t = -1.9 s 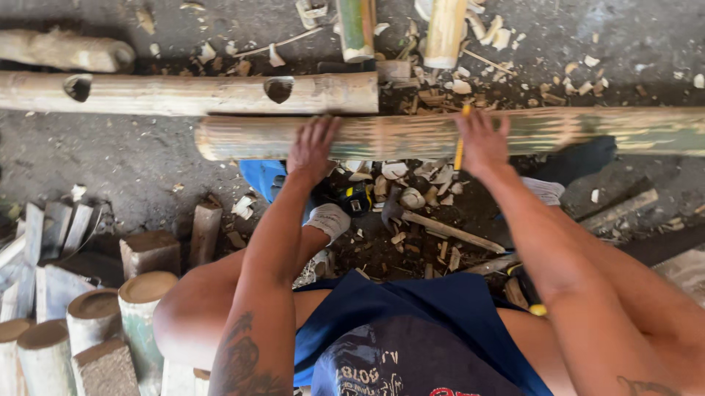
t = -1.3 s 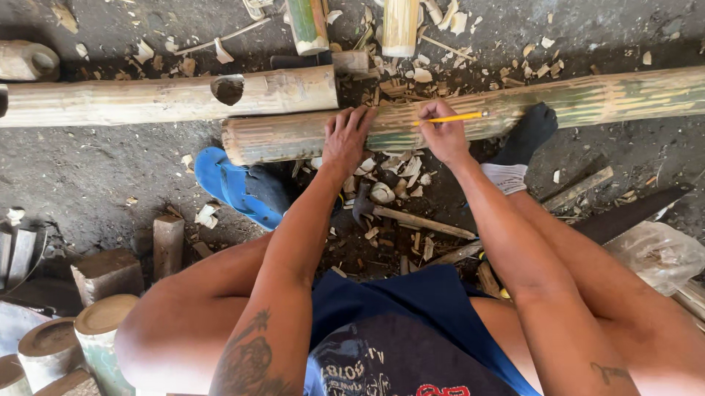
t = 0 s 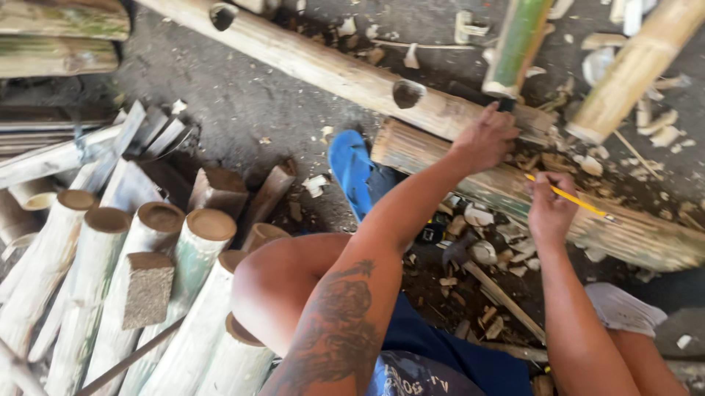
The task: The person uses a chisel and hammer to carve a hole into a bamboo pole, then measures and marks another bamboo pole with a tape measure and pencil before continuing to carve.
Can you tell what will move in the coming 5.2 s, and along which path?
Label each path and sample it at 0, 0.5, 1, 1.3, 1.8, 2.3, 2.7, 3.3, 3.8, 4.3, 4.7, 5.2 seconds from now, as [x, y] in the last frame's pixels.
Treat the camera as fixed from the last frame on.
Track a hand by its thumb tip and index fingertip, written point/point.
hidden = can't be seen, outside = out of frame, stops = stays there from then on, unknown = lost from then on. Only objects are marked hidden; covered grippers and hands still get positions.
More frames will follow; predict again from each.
long scraped green-and-tan bamboo pole: [578, 215] [578, 215] [663, 233] [697, 266] [664, 244] [637, 218] stops
pale bamboo pole with carved holes: [314, 57] [262, 22] [257, 24] stops
yellow pencil: [569, 197] [580, 221] [597, 231] [599, 236] [577, 225] [558, 192] [537, 177] [550, 186] [579, 167] [547, 185] [538, 191] [528, 197]
short green-striped bamboo tube: [518, 44] [518, 44] [518, 44] [518, 44] [518, 44] [518, 44] [518, 44] outside [571, 97] [655, 117] outside outside
left hand: [505, 159]/[505, 146] [416, 110]/[428, 94] [496, 210]/[532, 163] [467, 187]/[496, 147] [459, 167]/[469, 146] [511, 114]/[492, 97] [519, 112]/[500, 84] [531, 83]/[503, 37] [530, 124]/[504, 114] [606, 163]/[593, 77] [587, 220]/[607, 132] [612, 214]/[621, 81]
right hand: [542, 178]/[543, 180] [565, 198]/[570, 193] [584, 205]/[592, 197] [586, 214]/[592, 207] [562, 208]/[567, 202] [552, 172]/[552, 163] [521, 163]/[523, 166] [535, 165]/[537, 160] [554, 151]/[530, 141] [518, 190]/[542, 159] [521, 169]/[536, 149] [521, 176]/[531, 157]

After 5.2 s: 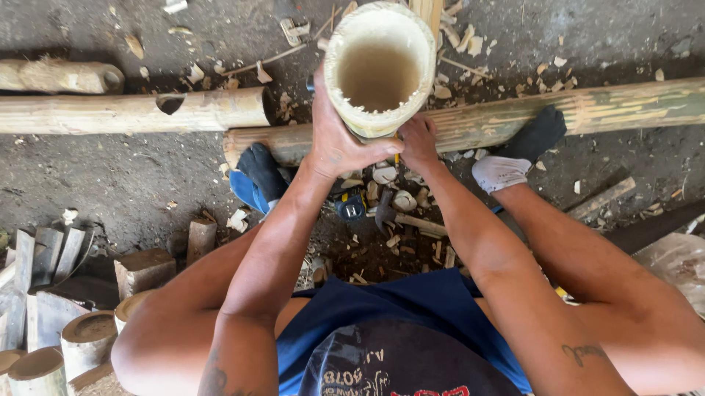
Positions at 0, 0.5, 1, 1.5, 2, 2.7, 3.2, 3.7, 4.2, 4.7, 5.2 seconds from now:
yellow pencil: [401, 155] [398, 164] [399, 160] [400, 156] [383, 184] [384, 185] [384, 185] [363, 164] [342, 143] [322, 123] hidden
short green-striped bamboo tube: [378, 82] [398, 79] [397, 83] [393, 86] [405, 95] [415, 106] [417, 103] [413, 99] [397, 59] [391, 36] [391, 27]
left hand: [404, 145]/[342, 45] [411, 137]/[362, 48] [408, 139]/[363, 51] [407, 136]/[369, 48] [411, 143]/[376, 50] [414, 157]/[380, 64] [417, 157]/[383, 66] [416, 153]/[378, 62] [409, 133]/[362, 39] [400, 113]/[353, 22] [400, 103]/[353, 12]
right hand: [388, 141]/[388, 121] [387, 139]/[387, 120] [387, 139]/[386, 122] [395, 144]/[389, 127] [374, 185]/[372, 176] [398, 158]/[397, 163] [375, 182]/[373, 175] [402, 156]/[401, 148] [402, 122]/[407, 112] [325, 132]/[322, 127] [341, 110]/[338, 103]

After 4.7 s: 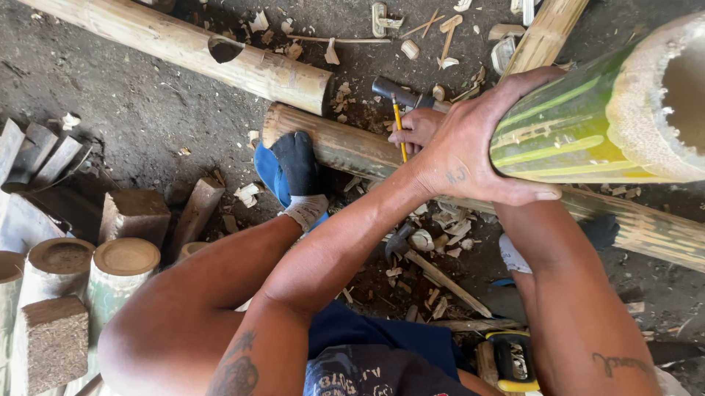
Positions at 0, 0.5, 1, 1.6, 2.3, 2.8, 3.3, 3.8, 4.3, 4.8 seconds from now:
yellow pencil: [399, 130] hidden hidden [507, 180] [468, 233] [471, 229] [482, 242] [468, 247] stops
short green-striped bamboo tube: [600, 121] [621, 110] [582, 123] [552, 114] [465, 35] [497, 35] stops
wooden-handled chisel: [410, 97] [410, 97] [410, 97] [410, 97] [410, 97] [451, 100] [481, 116] [382, 183] [387, 129] [390, 140]
wooden-handled claw hammer: [435, 275] [435, 275] [435, 275] [435, 275] [435, 275] [435, 275] [452, 272] [464, 274] [485, 220] [478, 215]
left hand: [545, 194]/[547, 77] [548, 182]/[547, 63] [565, 141]/[554, 37] [531, 133]/[519, 45] [465, 79]/[434, 80] [440, 125]/[468, 99] [453, 106]/[451, 71] [410, 90]/[397, 66] [393, 72]/[372, 54] [397, 98]/[385, 81]
right hand: [399, 142]/[397, 135] [430, 129]/[428, 120] [461, 139]/[461, 129] [486, 166]/[478, 179] [467, 246]/[472, 242] [462, 241]/[468, 242] [440, 258]/[455, 255] [453, 262]/[458, 254] [479, 185]/[478, 189] [473, 191]/[471, 199]

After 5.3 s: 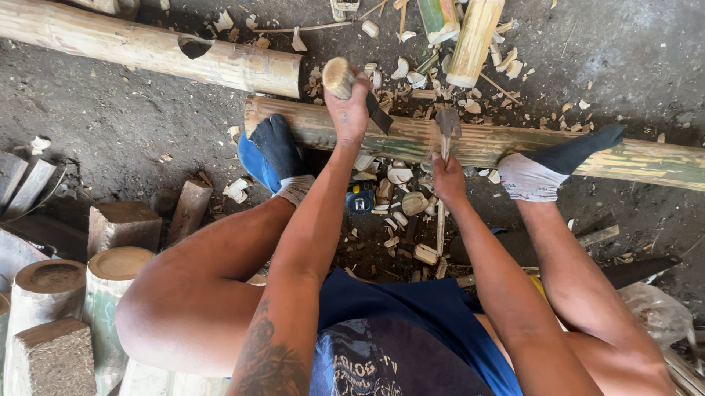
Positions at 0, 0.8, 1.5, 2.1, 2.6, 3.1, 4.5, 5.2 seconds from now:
wooden-handled chisel: [357, 95] [320, 116] [291, 125] [308, 131] [307, 117] [308, 125] [550, 69] [579, 89]
wooden-handled claw hammer: [444, 171] [395, 4] [357, 105] [355, 111] [300, 52] outside [463, 182] [678, 197]
left hand: [363, 74]/[357, 67] [379, 85]/[377, 79] [364, 94]/[354, 85] [370, 98]/[369, 89] [369, 92]/[363, 83] [365, 97]/[350, 86] [491, 83]/[480, 55] [497, 115]/[510, 75]
right hand: [435, 156]/[433, 160] [419, 68]/[419, 37] [375, 109]/[372, 80] [378, 113]/[376, 100] [315, 68]/[323, 52] [255, 23]/outside [456, 168]/[456, 178] [661, 190]/[667, 193]

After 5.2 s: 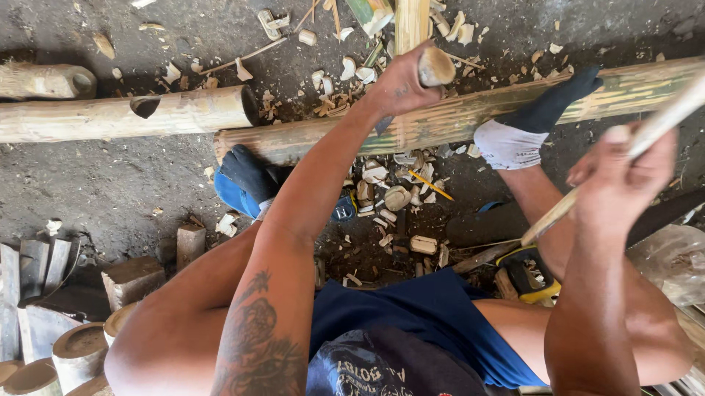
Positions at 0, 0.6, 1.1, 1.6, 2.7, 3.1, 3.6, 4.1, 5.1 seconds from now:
wooden-handled chisel: [421, 81] [449, 104] [447, 104] [443, 106] [405, 43] [307, 108] [303, 120] [311, 109] [316, 115]
wooden-handled claw hammer: [639, 141] [656, 156] [560, 134] [497, 146] [467, 170] [455, 171] [453, 169] [437, 88] [284, 126]
left hand: [438, 96]/[442, 52] [447, 131]/[461, 84] [437, 130]/[454, 89] [435, 135]/[452, 100] [428, 29]/[389, 2] [319, 91]/[310, 84] [320, 109]/[313, 102] [329, 101]/[321, 96] [337, 108]/[332, 103]
right hand: [613, 139]/[622, 140] [610, 153]/[604, 160] [566, 141]/[565, 138] [493, 159]/[498, 148] [458, 176]/[460, 172] [445, 175]/[448, 173] [441, 172]/[442, 168] [437, 124]/[431, 113] [319, 137]/[314, 118]

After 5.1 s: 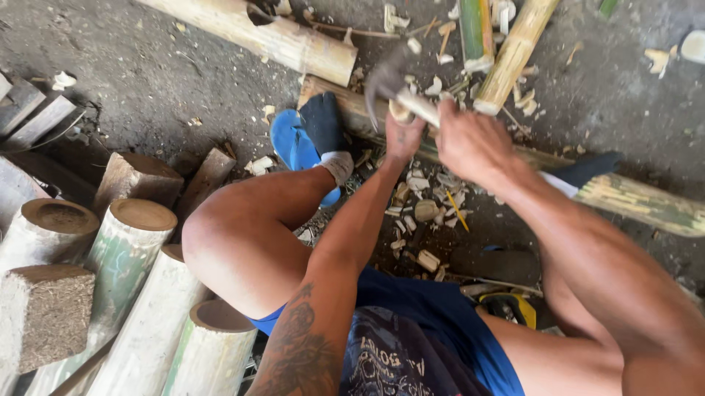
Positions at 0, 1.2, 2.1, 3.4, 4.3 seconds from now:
wooden-handled chisel: [401, 116] [397, 113] [433, 87] [431, 117] [433, 102]
wooden-handled claw hammer: [422, 108] [445, 120] [504, 194] [503, 86] [497, 21]
left hand: [423, 118]/[420, 112] [419, 114]/[408, 102] [453, 69]/[445, 63] [442, 109]/[440, 98] [451, 102]/[449, 96]
right hand: [452, 130]/[451, 113] [464, 152]/[466, 139] [497, 197]/[498, 193] [512, 120]/[519, 103] [509, 64]/[519, 41]

